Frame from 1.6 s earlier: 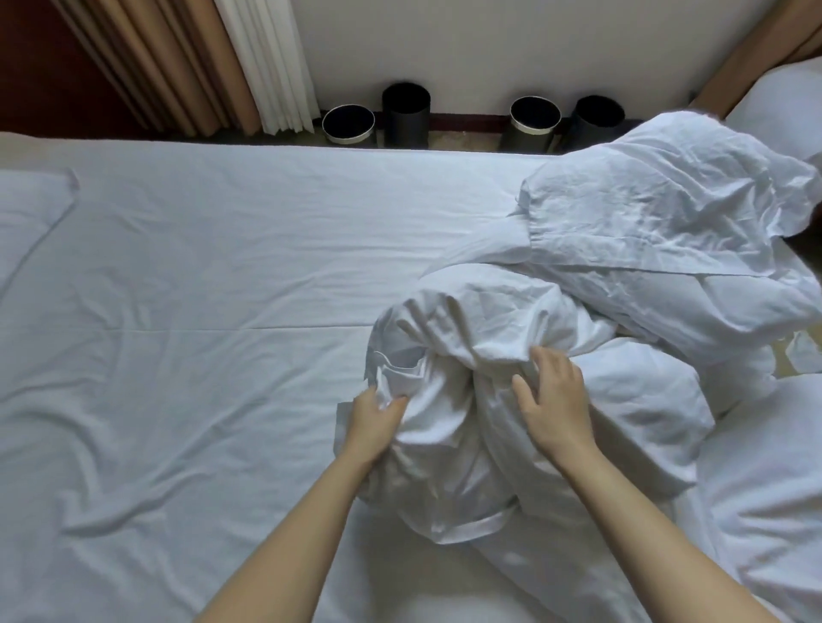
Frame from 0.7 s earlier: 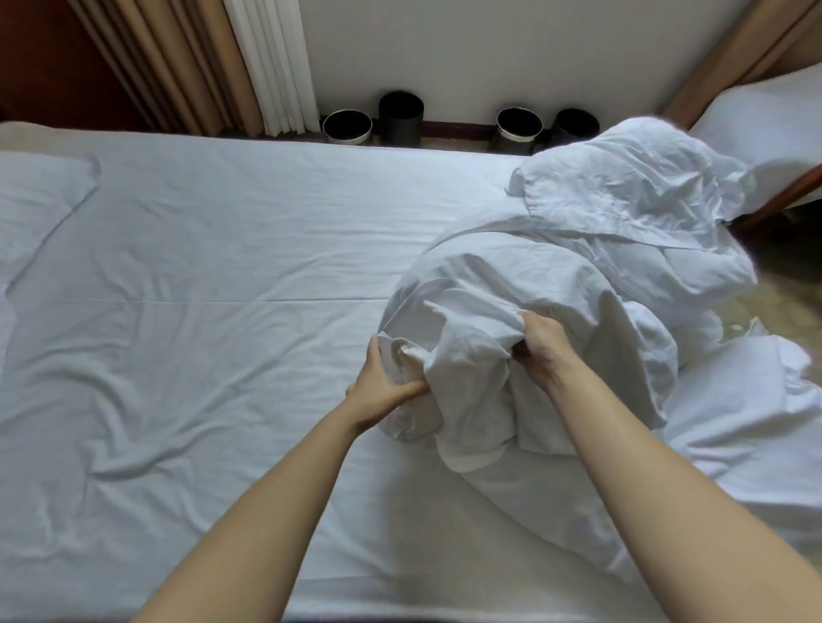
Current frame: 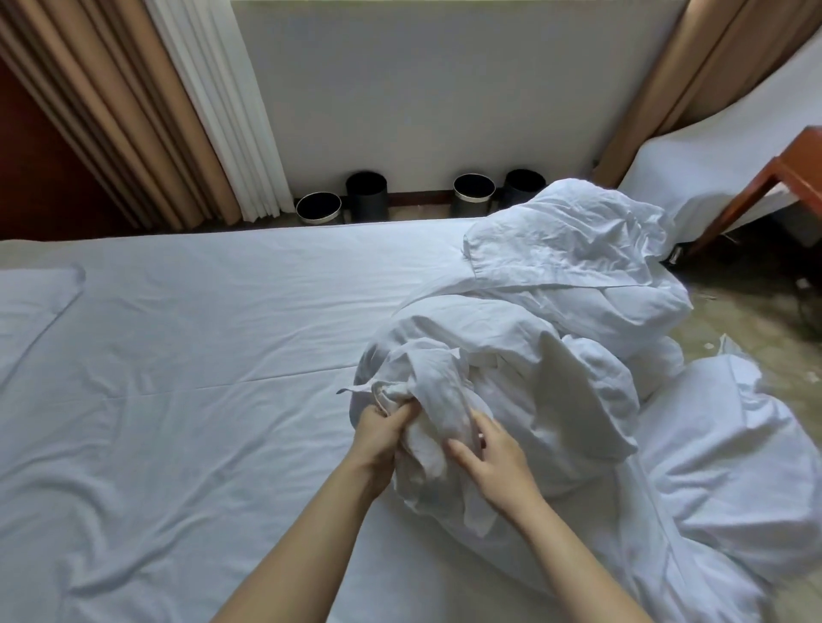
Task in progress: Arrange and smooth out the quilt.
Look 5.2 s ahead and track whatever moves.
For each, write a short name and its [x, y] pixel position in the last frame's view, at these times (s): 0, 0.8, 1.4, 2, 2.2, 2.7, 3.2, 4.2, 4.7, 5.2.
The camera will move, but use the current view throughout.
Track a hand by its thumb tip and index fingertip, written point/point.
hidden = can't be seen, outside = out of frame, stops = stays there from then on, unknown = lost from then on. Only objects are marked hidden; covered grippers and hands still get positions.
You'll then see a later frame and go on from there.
white quilt: [572, 385] [594, 385] [589, 410] [504, 406] [421, 407] [229, 422] [286, 489] [137, 579] [132, 594] [204, 547]
left hand: [422, 403]/[424, 404] [400, 335]/[415, 335] [408, 352]/[405, 360] [197, 292]/[223, 306] [75, 271]/[106, 284] outside outside/[34, 434] outside outside outside
right hand: [441, 441]/[448, 425] [479, 326]/[493, 356] [497, 437]/[483, 443] [408, 365]/[425, 382] [354, 304]/[369, 314] [155, 341]/[144, 342] [207, 491]/[234, 490] outside/[20, 511] outside [9, 490]/[24, 506]

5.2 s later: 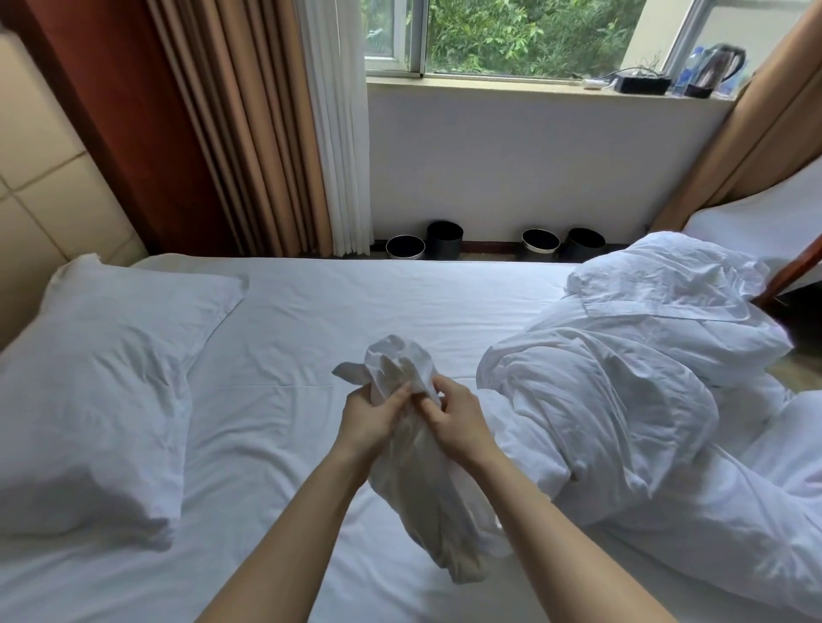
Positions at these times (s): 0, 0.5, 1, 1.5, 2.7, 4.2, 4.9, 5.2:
white quilt: [623, 417] [600, 402] [588, 394] [584, 381] [613, 410] [348, 383] [382, 402] [385, 407]
left hand: [409, 381]/[413, 386] [356, 379]/[370, 386] [370, 382]/[371, 387] [391, 366]/[372, 400] [428, 332]/[443, 336] [34, 403]/[43, 427] [189, 451]/[197, 451] [171, 447]/[182, 445]
right hand: [417, 395]/[424, 408] [367, 389]/[377, 382] [410, 387]/[420, 389] [413, 322]/[418, 331] [510, 470]/[492, 488] [190, 338]/[183, 344] [221, 417]/[209, 420] [275, 449]/[244, 470]

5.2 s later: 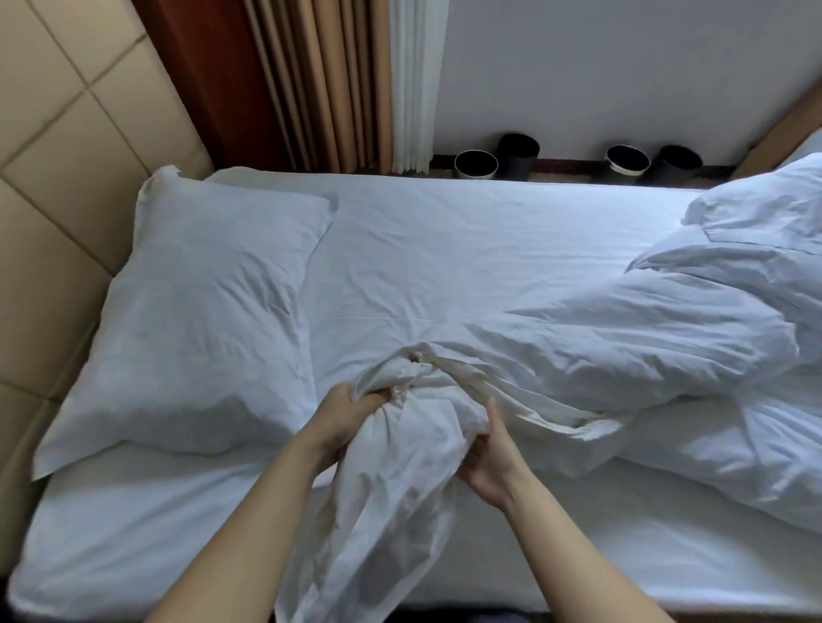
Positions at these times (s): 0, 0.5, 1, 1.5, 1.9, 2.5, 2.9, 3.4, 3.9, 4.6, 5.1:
white quilt: [649, 366] [651, 375] [689, 384] [670, 398] [722, 384] [784, 356] [791, 331] [777, 296] [740, 301] [767, 313] [772, 306]
left hand: [392, 395]/[396, 392] [447, 432]/[429, 396] [478, 414]/[470, 426] [420, 424]/[390, 450] [531, 385]/[507, 336] [612, 318]/[609, 325] [617, 246]/[601, 278] [508, 265]/[495, 303] [570, 261]/[533, 243] [644, 220]/[626, 264] [569, 244]/[566, 288]
right hand: [484, 398]/[446, 416] [452, 396]/[431, 405] [522, 403]/[470, 405] [539, 358]/[546, 368] [524, 310]/[519, 321] [650, 335]/[594, 335] [688, 265]/[669, 265] [634, 187]/[652, 192] [556, 220]/[546, 236] [685, 259]/[618, 266] [695, 255]/[712, 260]

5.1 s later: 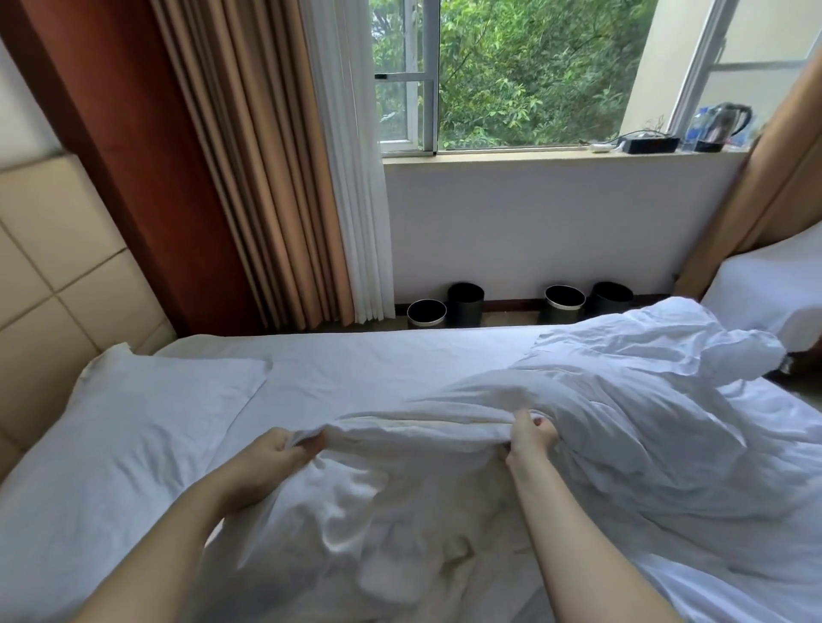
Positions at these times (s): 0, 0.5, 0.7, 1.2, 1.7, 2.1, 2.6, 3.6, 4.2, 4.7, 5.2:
white quilt: [565, 469] [582, 476] [591, 473] [645, 491] [629, 441] [407, 355] [264, 341] [344, 431] [351, 395] [343, 356] [360, 439]
left hand: [330, 428]/[323, 473] [421, 456]/[392, 399] [481, 443]/[452, 389] [506, 422]/[483, 436] [435, 355]/[408, 383] [230, 300]/[238, 326] [88, 318]/[97, 331] [293, 440]/[281, 456] [257, 328]/[255, 336] [231, 303]/[234, 313] [222, 373]/[220, 384]
right hand: [517, 413]/[521, 420] [487, 384]/[495, 392] [463, 394]/[476, 403] [567, 457]/[516, 463] [557, 347]/[569, 364] [376, 255]/[377, 259] [225, 251]/[242, 248] [347, 441]/[369, 461] [308, 316]/[312, 321] [260, 304]/[265, 311] [266, 362]/[275, 367]

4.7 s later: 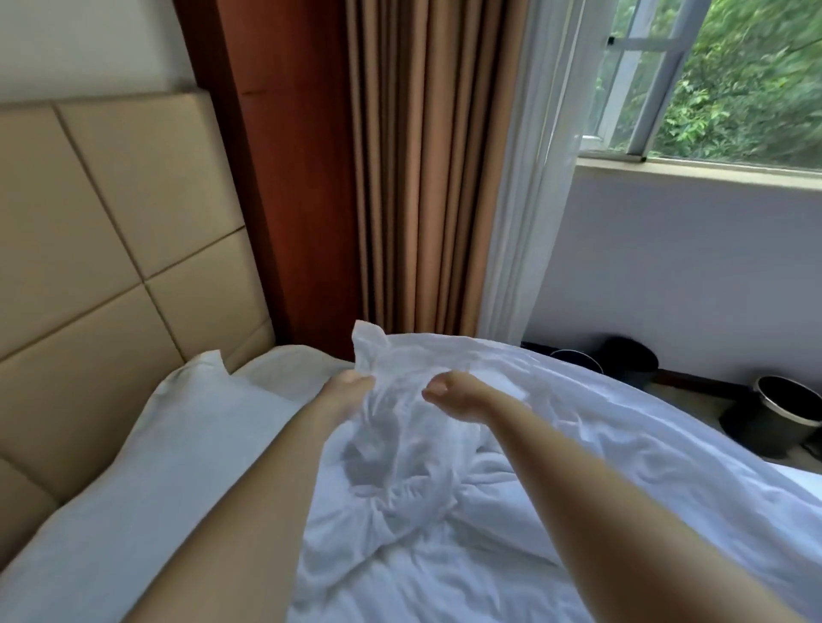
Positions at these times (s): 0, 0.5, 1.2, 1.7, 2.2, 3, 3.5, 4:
white quilt: [527, 488] outside outside outside outside outside outside outside
left hand: [379, 374]/[379, 388] [359, 567]/[346, 574] outside outside unknown
right hand: [428, 389]/[438, 408] [443, 553]/[450, 550] outside outside unknown

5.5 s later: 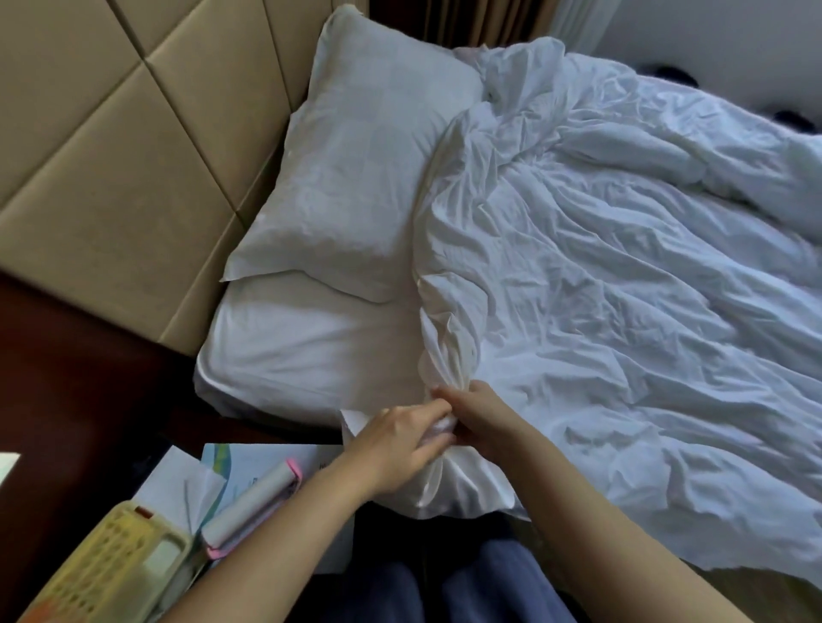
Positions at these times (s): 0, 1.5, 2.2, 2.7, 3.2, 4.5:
white quilt: [610, 302] [422, 217] [463, 214] [535, 154] [528, 153] [542, 142]
left hand: [457, 430]/[455, 414] [129, 256]/[127, 270] [278, 239]/[270, 249] [387, 162]/[372, 161] [405, 184]/[381, 200] [411, 174]/[408, 172]
right hand: [426, 387]/[430, 403] [234, 137]/[257, 158] [348, 204]/[350, 216] [455, 144]/[461, 159] [437, 185]/[440, 201] [457, 143]/[452, 153]

